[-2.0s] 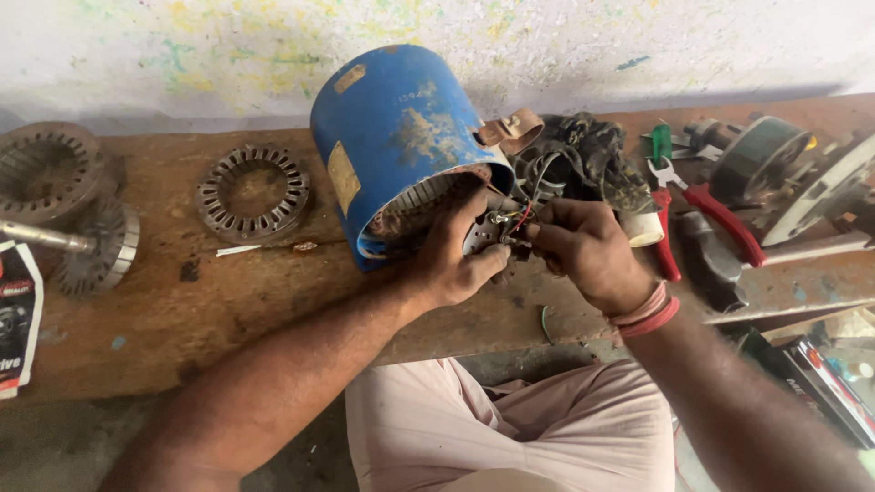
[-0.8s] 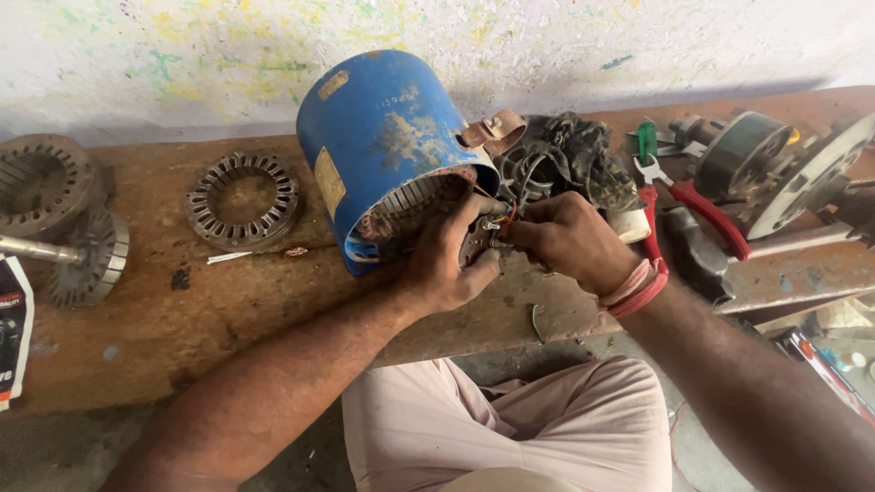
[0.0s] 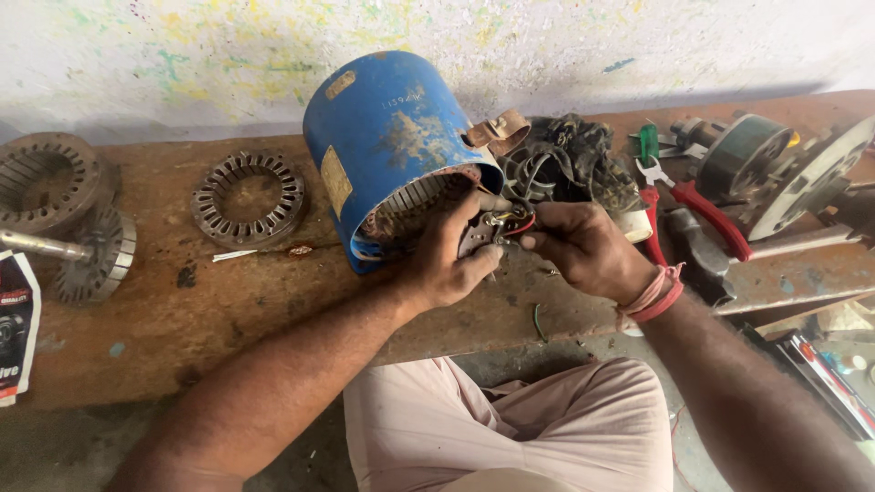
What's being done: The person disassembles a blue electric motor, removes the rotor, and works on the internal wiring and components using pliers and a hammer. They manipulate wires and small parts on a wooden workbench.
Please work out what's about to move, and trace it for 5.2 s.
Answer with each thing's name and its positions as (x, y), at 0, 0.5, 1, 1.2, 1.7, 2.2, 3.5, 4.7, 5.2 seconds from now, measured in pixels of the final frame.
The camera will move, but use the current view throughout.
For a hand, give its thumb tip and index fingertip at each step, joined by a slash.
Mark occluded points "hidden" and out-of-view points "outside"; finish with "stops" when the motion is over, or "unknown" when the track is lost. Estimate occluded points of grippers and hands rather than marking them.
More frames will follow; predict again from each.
right hand: (524, 242)/(520, 242) (622, 343)/(603, 289) (528, 247)/(514, 229) (526, 246)/(519, 235) (538, 240)/(522, 228) (521, 239)/(525, 226) (528, 244)/(525, 236) (520, 242)/(525, 240) (515, 246)/(524, 245)

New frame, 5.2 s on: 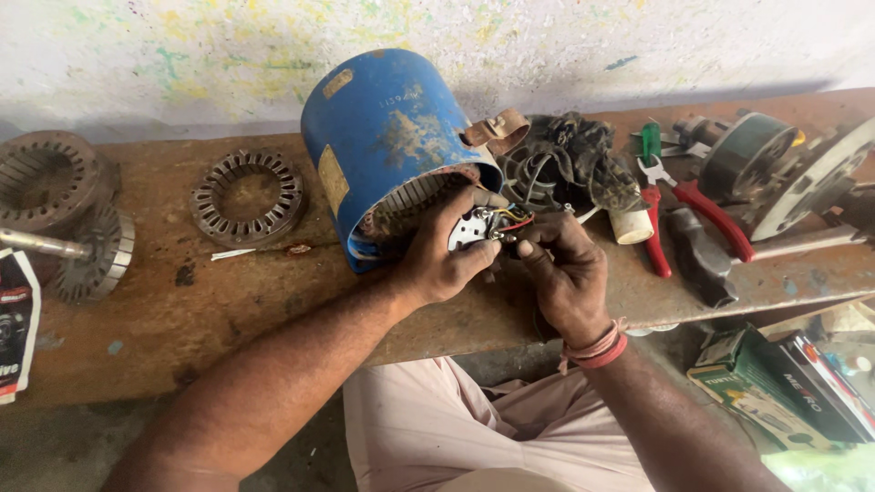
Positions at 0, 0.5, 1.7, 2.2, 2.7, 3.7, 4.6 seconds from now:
right hand: (517, 244)/(525, 244) (528, 248)/(529, 242) (559, 230)/(564, 228) (561, 323)/(569, 315) (519, 259)/(524, 236) (548, 262)/(544, 245) (638, 254)/(672, 213)

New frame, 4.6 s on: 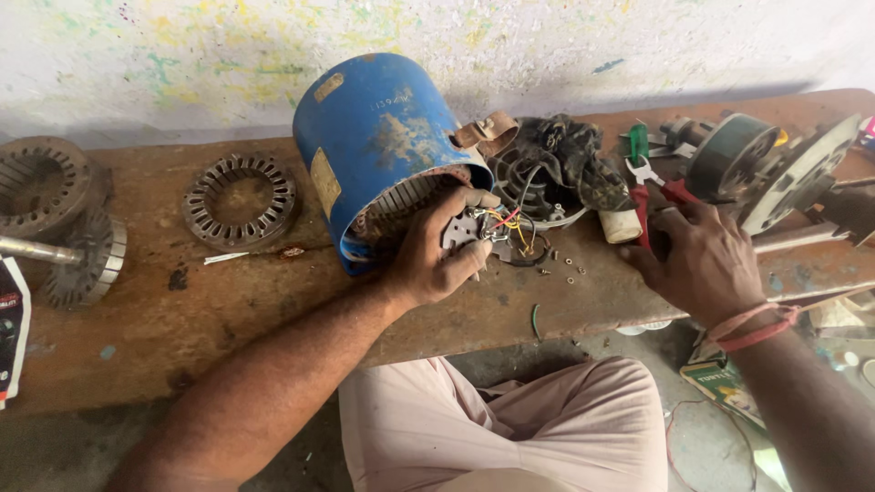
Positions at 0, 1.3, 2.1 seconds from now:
red-handled cutting pliers: (660, 200) (708, 125) (620, 287)
right hand: (627, 251)/(658, 211) (720, 124)/(752, 148) (653, 316)/(605, 286)

